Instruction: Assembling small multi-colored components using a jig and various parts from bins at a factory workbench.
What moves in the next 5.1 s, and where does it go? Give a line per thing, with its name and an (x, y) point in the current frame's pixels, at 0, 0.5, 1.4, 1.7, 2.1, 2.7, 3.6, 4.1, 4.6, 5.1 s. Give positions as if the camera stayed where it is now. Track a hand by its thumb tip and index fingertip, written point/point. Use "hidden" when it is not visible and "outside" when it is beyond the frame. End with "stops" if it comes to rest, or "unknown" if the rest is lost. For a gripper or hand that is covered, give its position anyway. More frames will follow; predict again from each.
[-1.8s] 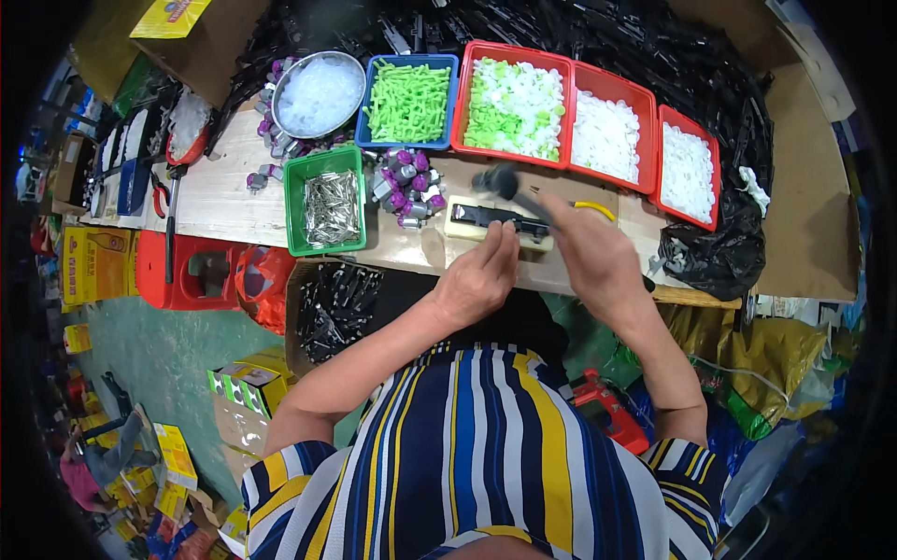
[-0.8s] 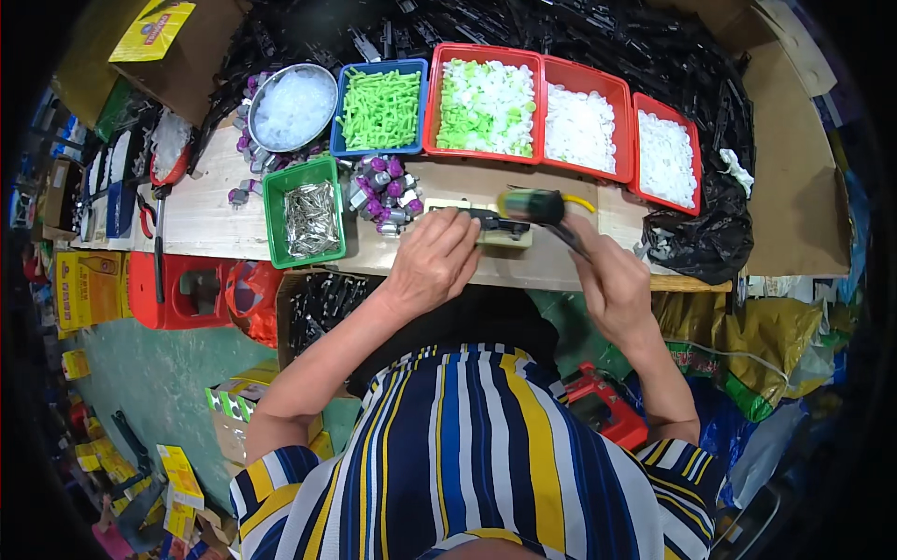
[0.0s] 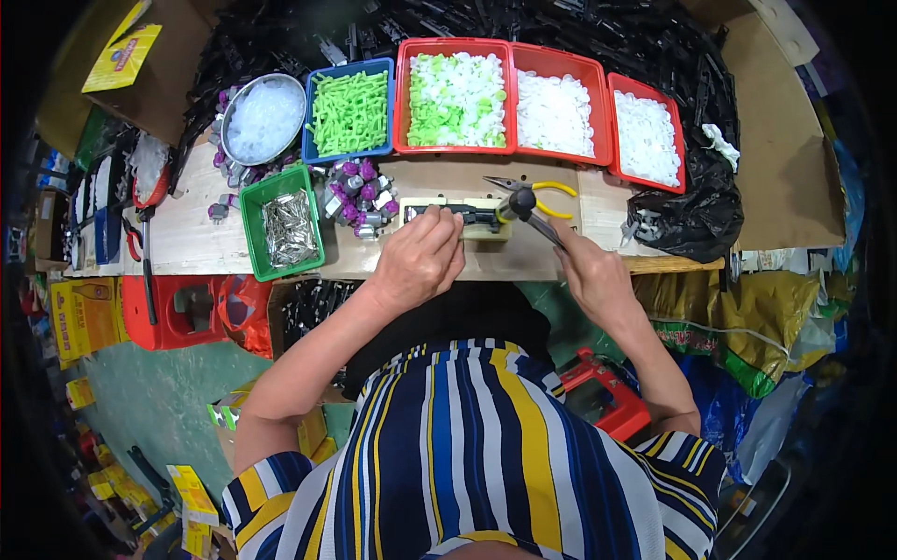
black-handled mallet with yellow tip: (559, 242) (542, 218) (562, 153) (569, 123) (592, 146) stops
yellow-handled pliers: (538, 193) (538, 193) (538, 193) (538, 193) (538, 193) (559, 207) (508, 223) (528, 248) (546, 202) (541, 197)
black plastic housing with fitted gears: (457, 216) (457, 216) (465, 220) (465, 211) (454, 186) (432, 193) (446, 224) (463, 252) (333, 333) hidden
left hand: (454, 244)/(460, 217) (450, 244)/(453, 218) (450, 237)/(450, 217) (468, 227)/(467, 206) (442, 154)/(462, 146) (438, 179)/(455, 172) (464, 236)/(453, 203) (465, 256)/(480, 253) (356, 338)/(350, 326) (355, 81)/(346, 72)
right hand: (575, 247)/(564, 215) (555, 238)/(540, 202) (566, 167)/(562, 143) (579, 143)/(581, 128) (550, 217)/(554, 195) (571, 214)/(571, 193) (531, 249)/(523, 234) (548, 263)/(549, 258) (560, 232)/(556, 214) (552, 237)/(559, 206)

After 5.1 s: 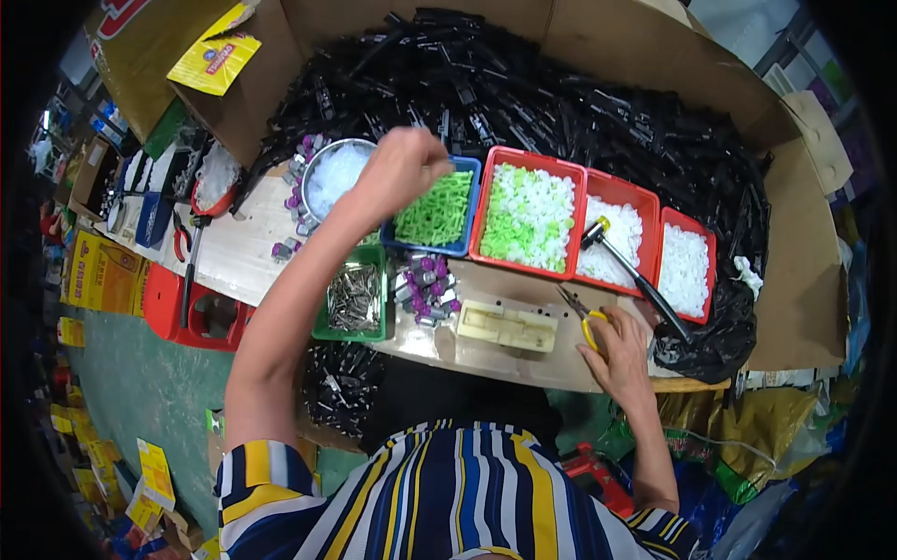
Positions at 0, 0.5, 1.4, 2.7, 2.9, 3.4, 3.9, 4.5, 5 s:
long black plastic housing: hidden hidden (556, 236) (505, 325) (499, 325) stops
small gray and purple motor: hidden hidden hidden hidden hidden (439, 310) (455, 315) (467, 316) (486, 355)
left hand: (444, 173)/(437, 161) (398, 96)/(391, 94) (507, 257)/(525, 264) (488, 352)/(491, 324) (487, 356)/(490, 327) (439, 353)/(439, 333) (445, 328)/(443, 302) (457, 328)/(463, 295) (477, 364)/(488, 317)
right hand: (585, 350)/(597, 324) (609, 348)/(613, 329) (548, 294)/(559, 260) (532, 347)/(518, 328) (525, 334)/(516, 318) (438, 319)/(441, 301) (467, 323)/(462, 305) (483, 329)/(472, 307) (503, 363)/(495, 339)

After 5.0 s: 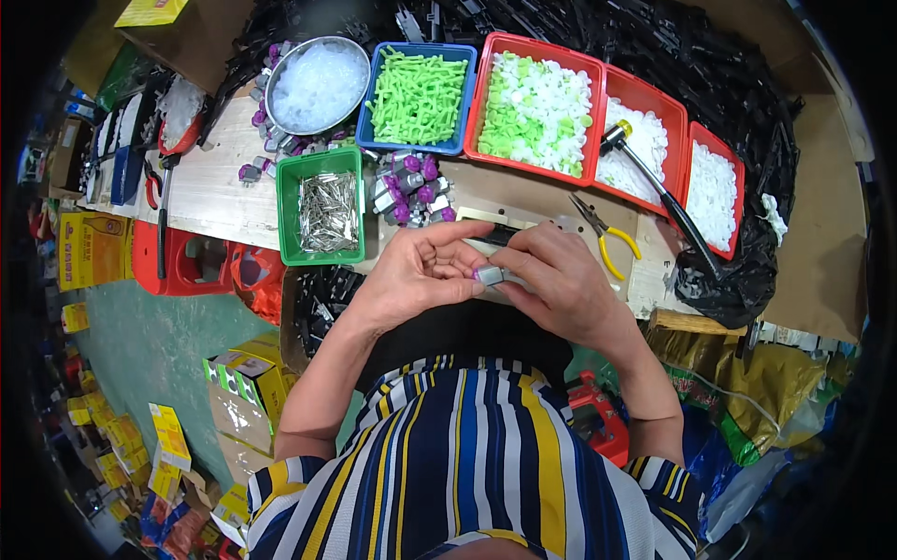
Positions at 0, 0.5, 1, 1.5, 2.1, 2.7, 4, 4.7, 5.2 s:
small gray and purple motor: (488, 276) (475, 230) stops
thin metal axle pin: hidden hidden hidden hidden hidden (324, 197) (481, 223) stops
left hand: (477, 287)/(489, 230) (446, 257)/(454, 228) (455, 266)/(471, 229) (468, 270)/(475, 230) (333, 218)/(329, 202) (324, 200)/(321, 193) (478, 228)/(469, 216) (476, 225)/(465, 216) (478, 229)/(472, 219)
right hand: (508, 286)/(498, 257) (487, 244)/(490, 223) (491, 247)/(491, 226) (491, 248)/(489, 221) (511, 111)/(511, 100) (501, 103)/(503, 96) (502, 210)/(508, 204) stops

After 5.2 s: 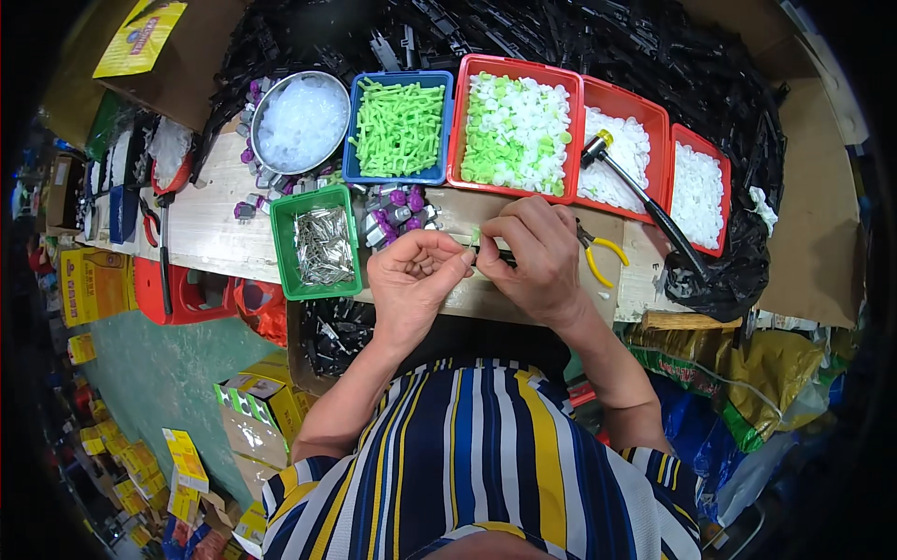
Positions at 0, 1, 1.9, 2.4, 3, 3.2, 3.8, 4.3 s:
small green plastic gear: (475, 235) (480, 237) (493, 263) (487, 261) stops
thin metal axle pin: (471, 248) (476, 250) (492, 271) hidden hidden hidden hidden hidden
left hand: (466, 255)/(459, 246) (471, 257)/(461, 249) (483, 279)/(481, 241) (479, 294)/(483, 268) (481, 292)/(485, 263) (479, 288)/(483, 261) (482, 285)/(486, 263) (335, 258)/(332, 243)
right hand: (489, 238)/(492, 233) (493, 242)/(496, 235) (505, 265)/(506, 258) (502, 265)/(500, 256) (503, 265)/(499, 255) (501, 263)/(497, 252) (509, 258)/(507, 249) (619, 237)/(619, 227)

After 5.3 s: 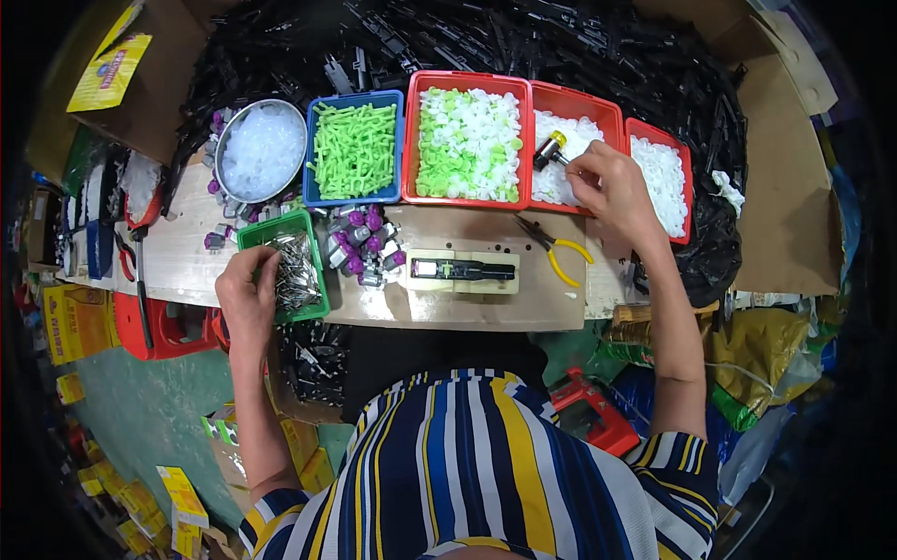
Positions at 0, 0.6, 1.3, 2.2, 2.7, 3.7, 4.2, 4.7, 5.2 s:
small white plastic gear: hidden (458, 239) (452, 256) (460, 277) (465, 295) (462, 277) (462, 271) (458, 268) hidden
thin metal axle pin: hidden (431, 269) (446, 263) (452, 279) (457, 288) hidden hidden hidden hidden
left hand: (274, 257)/(270, 252) (426, 277)/(421, 273) (440, 275)/(437, 275) (445, 282)/(440, 273) (447, 293)/(454, 274) (450, 306)/(457, 286) (445, 301)/(455, 277) (444, 300)/(452, 275) (431, 304)/(444, 279)
right hand: (575, 183)/(575, 175) (473, 245)/(474, 237) (469, 259)/(469, 249) (467, 272)/(461, 269) (473, 297)/(472, 287) (474, 276)/(470, 272) (474, 276)/(469, 264) (479, 283)/(465, 267) (476, 282)/(469, 272)

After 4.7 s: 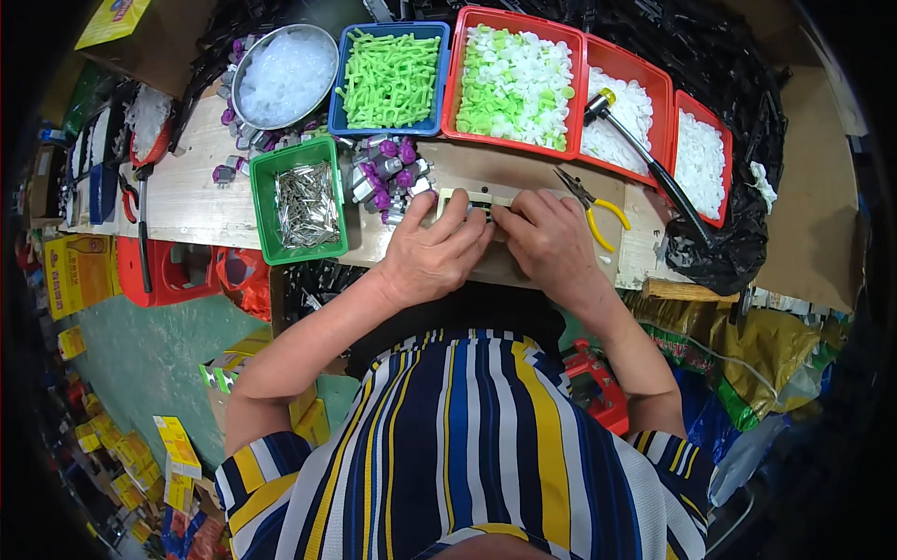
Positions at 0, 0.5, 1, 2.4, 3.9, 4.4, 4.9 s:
small white plastic gear: hidden hidden hidden hidden (601, 181) (546, 195) (529, 215)
thin metal axle pin: hidden hidden hidden hidden (474, 181) (491, 200) (506, 219)
left hand: (471, 248)/(483, 220) (456, 251)/(472, 226) (493, 237)/(494, 215) (304, 209)/(299, 202) (463, 193)/(461, 176) (487, 216)/(488, 190) (492, 229)/(498, 213)
right hand: (510, 233)/(498, 214) (507, 232)/(500, 220) (515, 218)/(519, 211) (676, 115)/(676, 108) (608, 186)/(606, 175) (545, 205)/(538, 187) (536, 223)/(529, 201)

